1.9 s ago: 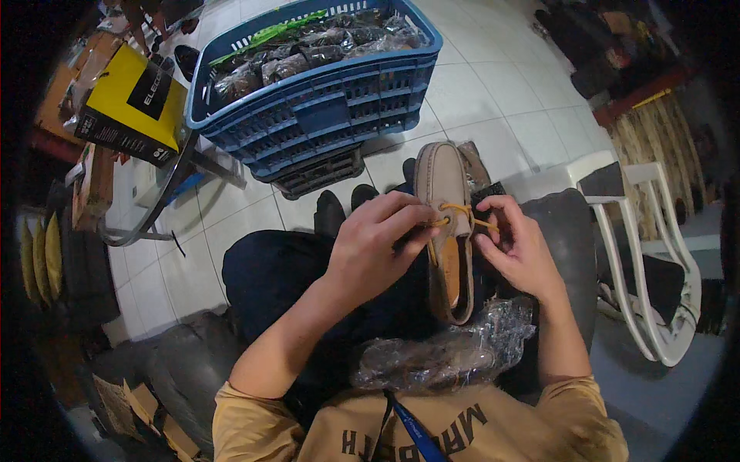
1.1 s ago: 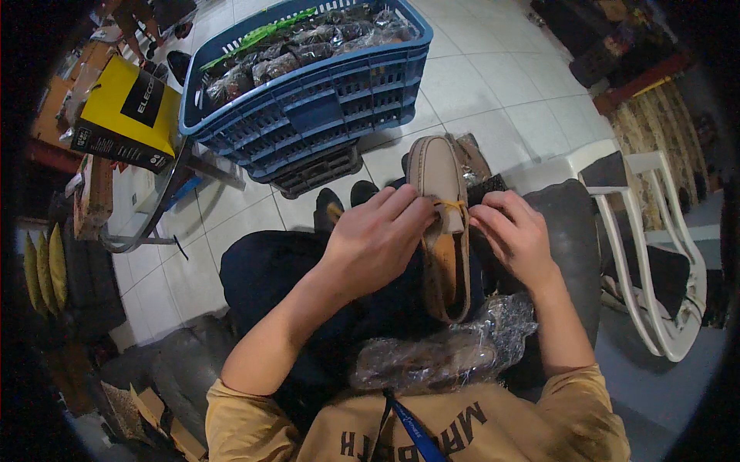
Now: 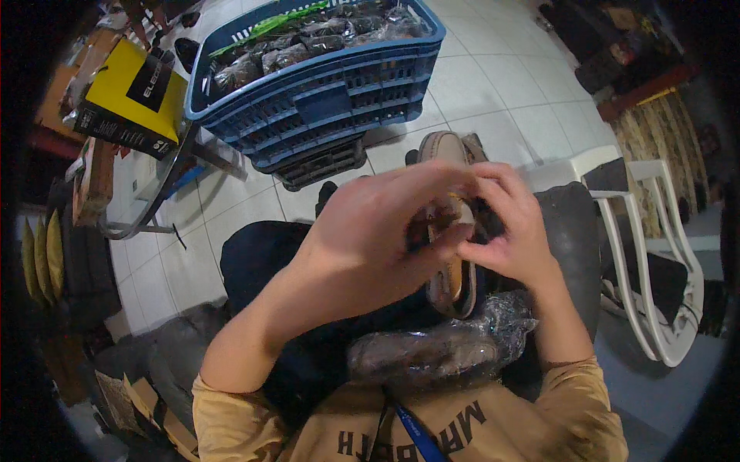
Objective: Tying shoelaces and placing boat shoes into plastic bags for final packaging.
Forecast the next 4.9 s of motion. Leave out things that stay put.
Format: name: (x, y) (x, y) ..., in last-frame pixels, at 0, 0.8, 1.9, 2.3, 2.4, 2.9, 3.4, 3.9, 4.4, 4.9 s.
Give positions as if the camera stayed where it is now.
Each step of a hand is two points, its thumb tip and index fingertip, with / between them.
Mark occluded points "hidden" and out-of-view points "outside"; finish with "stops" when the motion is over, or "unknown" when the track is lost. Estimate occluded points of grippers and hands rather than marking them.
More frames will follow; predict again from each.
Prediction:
left hand: (461, 230)/(473, 192) (429, 185)/(447, 166) (443, 216)/(454, 193) (451, 217)/(457, 193) (452, 218)/(458, 194) (448, 211)/(450, 191) (446, 220)/(459, 195) (442, 214)/(447, 197) (446, 211)/(453, 192) (461, 198)/(462, 163)
right hand: (459, 219)/(467, 180) (500, 164)/(477, 178) (480, 224)/(486, 214) (499, 223)/(508, 223) (504, 223)/(510, 215) (359, 126)/(350, 107) (494, 157)/(482, 147) (459, 222)/(465, 212) (452, 213)/(461, 205) (466, 186)/(462, 179)

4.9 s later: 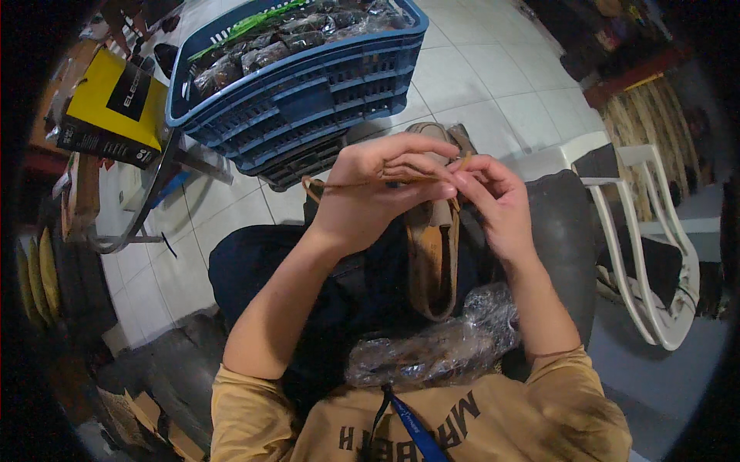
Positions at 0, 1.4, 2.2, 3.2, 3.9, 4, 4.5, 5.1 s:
left hand: (449, 192)/(448, 155) (431, 167)/(427, 151) (322, 106)/(313, 90) (443, 199)/(446, 188) (456, 208)/(453, 173) (452, 202)/(445, 169) (437, 202)/(443, 178) (439, 200)/(439, 184)
right hand: (454, 179)/(448, 171) (458, 189)/(463, 168) (450, 196)/(469, 185) (465, 190)/(471, 176) (467, 196)/(478, 181) (467, 199)/(477, 184) (460, 198)/(469, 187) (457, 197)/(459, 181)

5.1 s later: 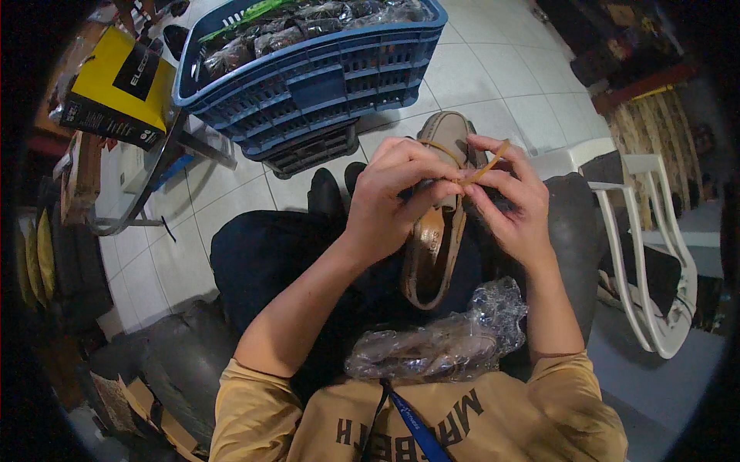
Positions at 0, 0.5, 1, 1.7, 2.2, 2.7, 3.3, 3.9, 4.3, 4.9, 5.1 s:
right hand: (468, 191)/(471, 176) (564, 202)/(577, 207) (492, 185)/(493, 143) (592, 169)/(592, 153) (483, 192)/(483, 151) (570, 159)/(564, 138) (617, 148)/(617, 129) (465, 158)/(460, 147) (451, 162)/(457, 149) (454, 284)/(443, 269) (449, 370)/(436, 359)

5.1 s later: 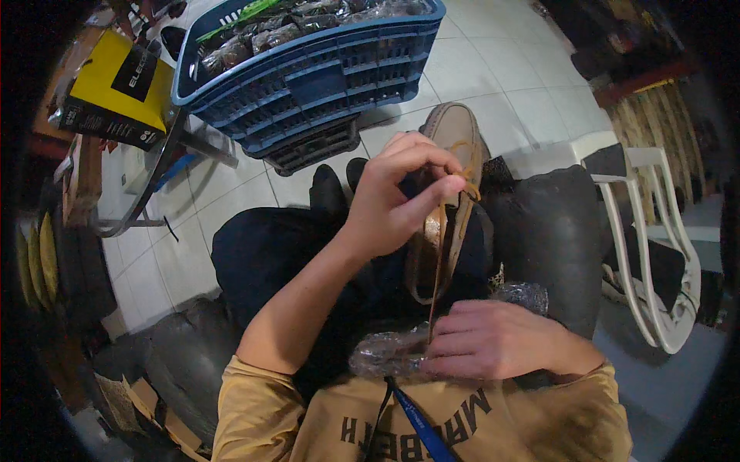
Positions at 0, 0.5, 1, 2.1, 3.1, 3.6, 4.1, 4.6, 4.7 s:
right hand: (454, 365)/(442, 354) (489, 167)/(480, 118) (470, 164)/(474, 116) (453, 238)/(469, 213) (534, 203)/(536, 193) (560, 118)/(543, 93) (492, 190)/(508, 166) (483, 188)/(479, 185) (485, 192)/(479, 187)

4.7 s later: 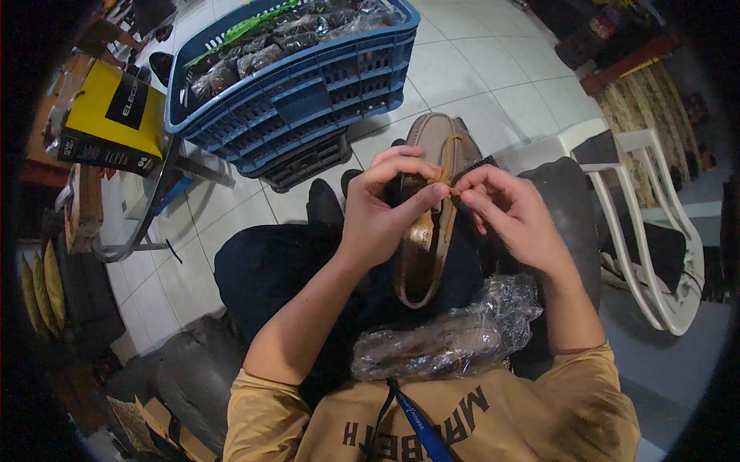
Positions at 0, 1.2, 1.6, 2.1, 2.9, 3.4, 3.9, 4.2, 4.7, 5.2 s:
left hand: (441, 193)/(434, 178) (440, 189)/(430, 177) (444, 197)/(435, 180) (443, 202)/(438, 182) (433, 193)/(432, 181) (433, 191)/(434, 175) (419, 178)/(417, 171) (371, 157)/(373, 160) (224, 138)/(241, 132) (356, 167)/(358, 151)
right hand: (468, 196)/(462, 191) (664, 323)/(668, 307) (515, 217)/(507, 204) (451, 192)/(452, 192) (444, 186)/(454, 193) (449, 185)/(449, 171) (437, 202)/(442, 172) (432, 205)/(437, 169) (439, 205)/(442, 166) (460, 193)/(449, 163)

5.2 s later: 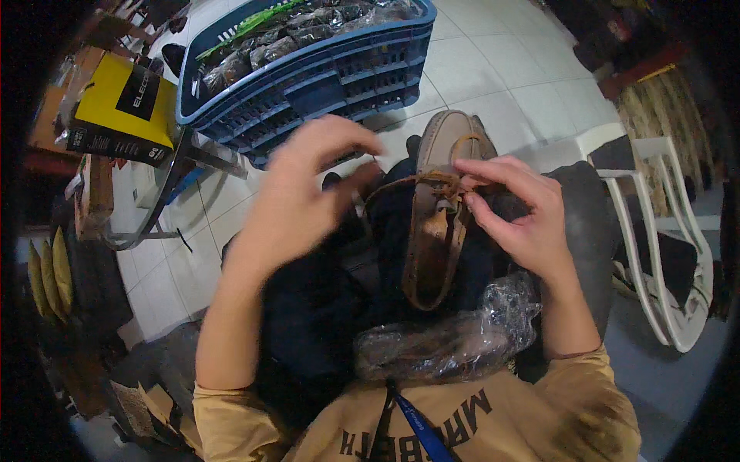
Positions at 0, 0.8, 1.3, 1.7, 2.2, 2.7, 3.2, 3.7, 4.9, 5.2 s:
left hand: (366, 164)/(368, 148) (429, 188)/(435, 173) (407, 193)/(416, 169) (441, 198)/(454, 173) (445, 195)/(455, 177) (444, 199)/(453, 185) (433, 196)/(435, 175) (429, 198)/(436, 170) (435, 202)/(449, 173) (430, 195)/(448, 170)
right hand: (473, 195)/(462, 163) (470, 200)/(470, 164) (457, 198)/(461, 172) (457, 210)/(463, 162) (469, 182)/(473, 135) (468, 148)/(476, 105) (448, 198)/(453, 157) (458, 184)/(452, 154) (479, 181)/(489, 154) (472, 201)/(479, 192)

